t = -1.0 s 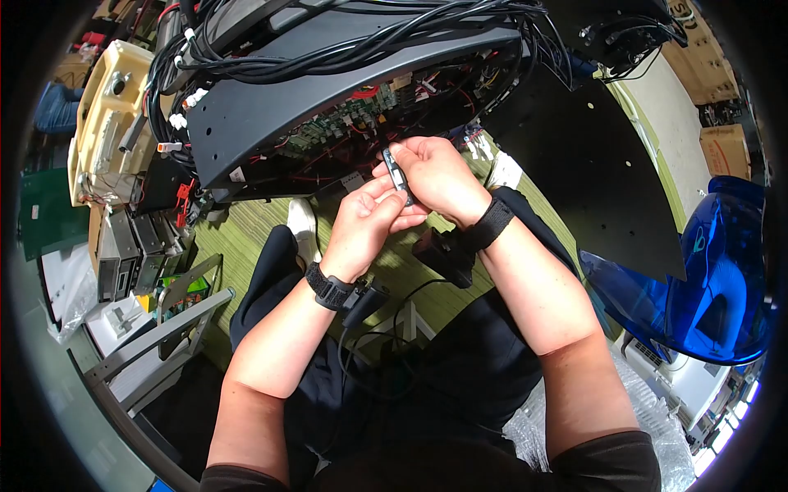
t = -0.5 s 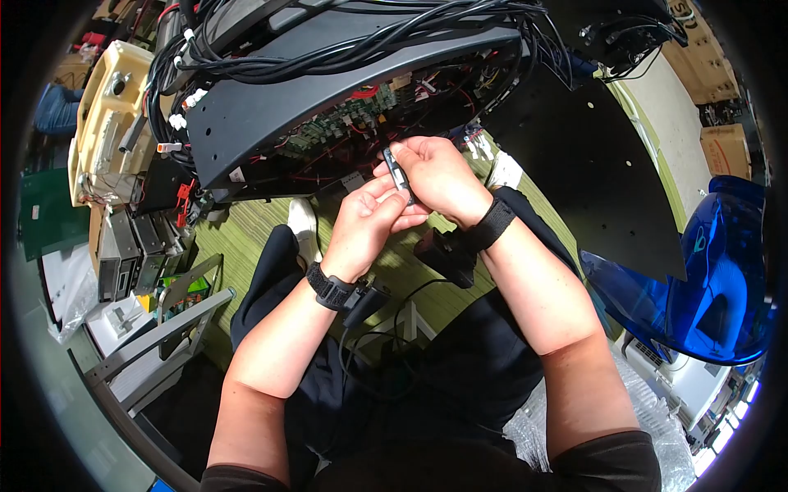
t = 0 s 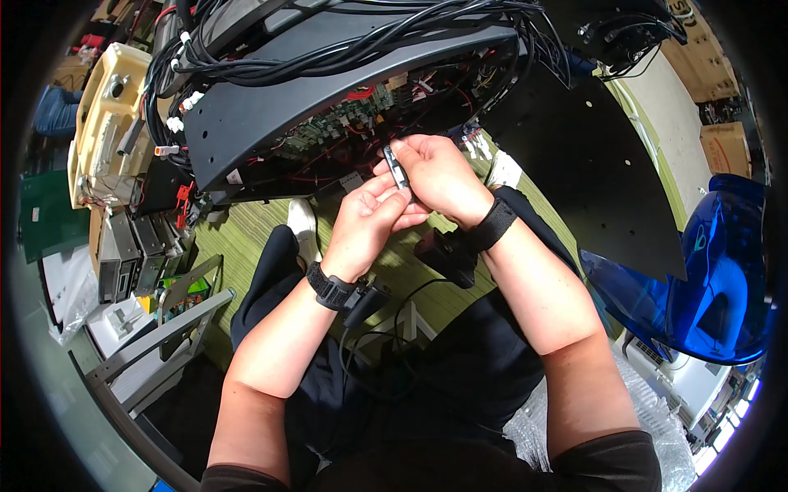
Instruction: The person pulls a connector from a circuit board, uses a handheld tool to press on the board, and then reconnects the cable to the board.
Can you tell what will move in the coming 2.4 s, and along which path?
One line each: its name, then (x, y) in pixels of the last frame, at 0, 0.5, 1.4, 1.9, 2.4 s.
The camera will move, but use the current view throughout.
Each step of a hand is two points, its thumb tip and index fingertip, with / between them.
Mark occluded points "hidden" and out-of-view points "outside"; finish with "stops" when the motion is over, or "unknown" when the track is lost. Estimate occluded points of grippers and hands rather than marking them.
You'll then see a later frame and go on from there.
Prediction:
small black and silver cable connector: (395, 169) (400, 166) (403, 161) (408, 167) (422, 157)
left hand: (407, 190)/(416, 175) (409, 186)/(421, 176) (412, 185)/(424, 174) (414, 190)/(428, 179) (438, 185)/(449, 174)
right hand: (395, 145)/(386, 164) (400, 140)/(392, 163) (407, 134)/(400, 159) (412, 139)/(407, 162) (429, 134)/(419, 159)

